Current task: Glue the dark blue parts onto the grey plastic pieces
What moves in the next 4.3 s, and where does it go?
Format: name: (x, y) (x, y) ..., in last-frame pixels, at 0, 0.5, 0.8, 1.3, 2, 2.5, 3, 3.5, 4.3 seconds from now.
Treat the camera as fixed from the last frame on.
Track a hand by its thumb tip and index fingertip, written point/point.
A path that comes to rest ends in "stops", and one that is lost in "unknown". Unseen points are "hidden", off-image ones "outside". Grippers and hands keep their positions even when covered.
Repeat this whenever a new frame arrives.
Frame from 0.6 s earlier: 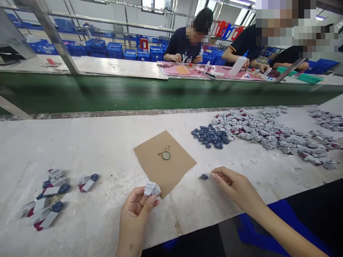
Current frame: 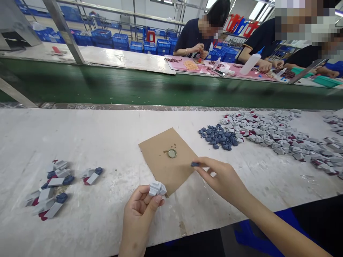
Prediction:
grey plastic piece with maroon end: (157, 189) (153, 193) (146, 212) (154, 223) (153, 210) (69, 203) stops
small dark blue part: (195, 164) (172, 152) (164, 181) (161, 206) (162, 199) (72, 193) stops
grey plastic piece with maroon end: hidden hidden hidden hidden hidden hidden (248, 161) (193, 181) (139, 186)
left hand: (163, 192)/(157, 190) (153, 192)/(150, 191) (146, 205)/(138, 202) (153, 221)/(142, 214) (149, 205)/(144, 201) unknown
right hand: (198, 167)/(192, 164) (176, 154)/(169, 151) (170, 178)/(160, 172) (169, 207)/(155, 203) (167, 205)/(147, 197) (246, 140)/(241, 136) (256, 156)/(248, 156) (201, 185)/(192, 170) (214, 151)/(213, 149)

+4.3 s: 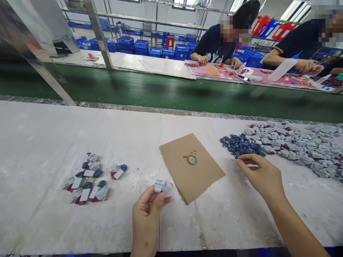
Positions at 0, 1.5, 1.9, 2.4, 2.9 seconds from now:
grey plastic piece with maroon end: (163, 187) (161, 189) (162, 189) (170, 195) (173, 199)
small dark blue part: hidden (195, 157) (193, 156) (190, 182) (185, 191)
left hand: (165, 188)/(165, 184) (163, 191)/(165, 186) (165, 191)/(166, 187) (177, 198)/(173, 192) (178, 203)/(173, 192)
right hand: (240, 162)/(238, 160) (201, 163)/(192, 158) (202, 160)/(193, 156) (193, 185)/(192, 180) (192, 195)/(188, 192)

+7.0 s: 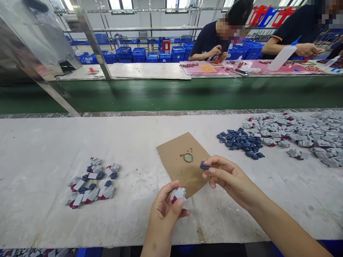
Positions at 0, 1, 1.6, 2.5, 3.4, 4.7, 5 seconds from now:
grey plastic piece with maroon end: (179, 196) (172, 188) (169, 186) (164, 182) (157, 178) (163, 201) (162, 199)
small dark blue part: (205, 166) (204, 166) (201, 167) (185, 180) (189, 156) (187, 162) (189, 156)
left hand: (183, 194)/(178, 183) (166, 186)/(169, 178) (168, 188)/(173, 185) (167, 183)/(171, 184) (162, 179)/(164, 178) (173, 199)/(168, 194) (171, 199)/(166, 193)
right hand: (207, 166)/(204, 166) (201, 166)/(197, 162) (201, 164)/(196, 163) (185, 178)/(186, 178) (195, 157)/(188, 155) (191, 162)/(186, 158) (194, 157)/(188, 154)

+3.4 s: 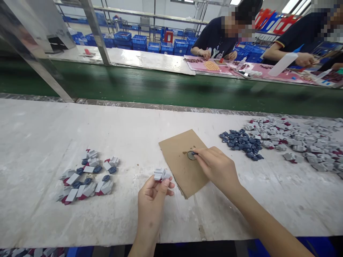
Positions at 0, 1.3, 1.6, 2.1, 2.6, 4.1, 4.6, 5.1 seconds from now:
grey plastic piece with maroon end: (162, 175) (171, 201) (170, 198) (175, 200) (177, 201) hidden hidden hidden
small dark blue part: (194, 153) (196, 160) (194, 153) (192, 178) (189, 189) hidden hidden hidden
grey plastic piece with maroon end: hidden hidden hidden hidden hidden hidden (310, 163) (197, 184)
left hand: (168, 176)/(169, 175) (183, 199)/(176, 193) (180, 199)/(174, 192) (185, 198)/(180, 190) (189, 199)/(186, 193) unknown
right hand: (200, 154)/(193, 152) (201, 161)/(195, 156) (200, 155)/(193, 152) (198, 179)/(192, 171) (199, 190)/(190, 183) (282, 159)/(277, 153) (298, 161)/(300, 154) (259, 150)/(261, 143)

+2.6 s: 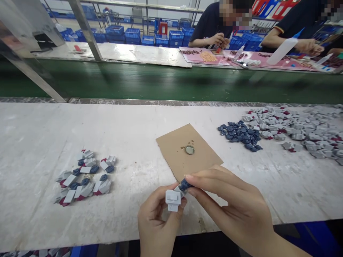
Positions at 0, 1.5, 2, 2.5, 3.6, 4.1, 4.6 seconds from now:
grey plastic piece with maroon end: hidden hidden (308, 151) (195, 179) (171, 180) (167, 181) (167, 181)
small dark blue part: hidden hidden hidden hidden (259, 155) (205, 144) (192, 145)
right hand: (195, 185)/(185, 179) (281, 149)/(276, 144) (297, 150)/(299, 143) (258, 141)/(259, 134) (256, 156)/(263, 155) (206, 144)/(199, 142) (198, 146)/(188, 141)

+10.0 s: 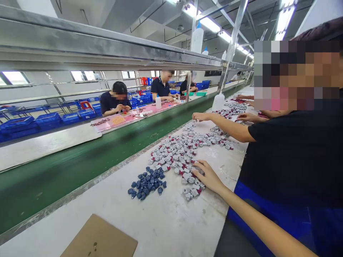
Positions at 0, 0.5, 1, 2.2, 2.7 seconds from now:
right hand: (195, 168)/(193, 163) (188, 205)/(187, 186) (161, 225)/(161, 215) (163, 186)/(160, 184) (159, 187)/(160, 186)

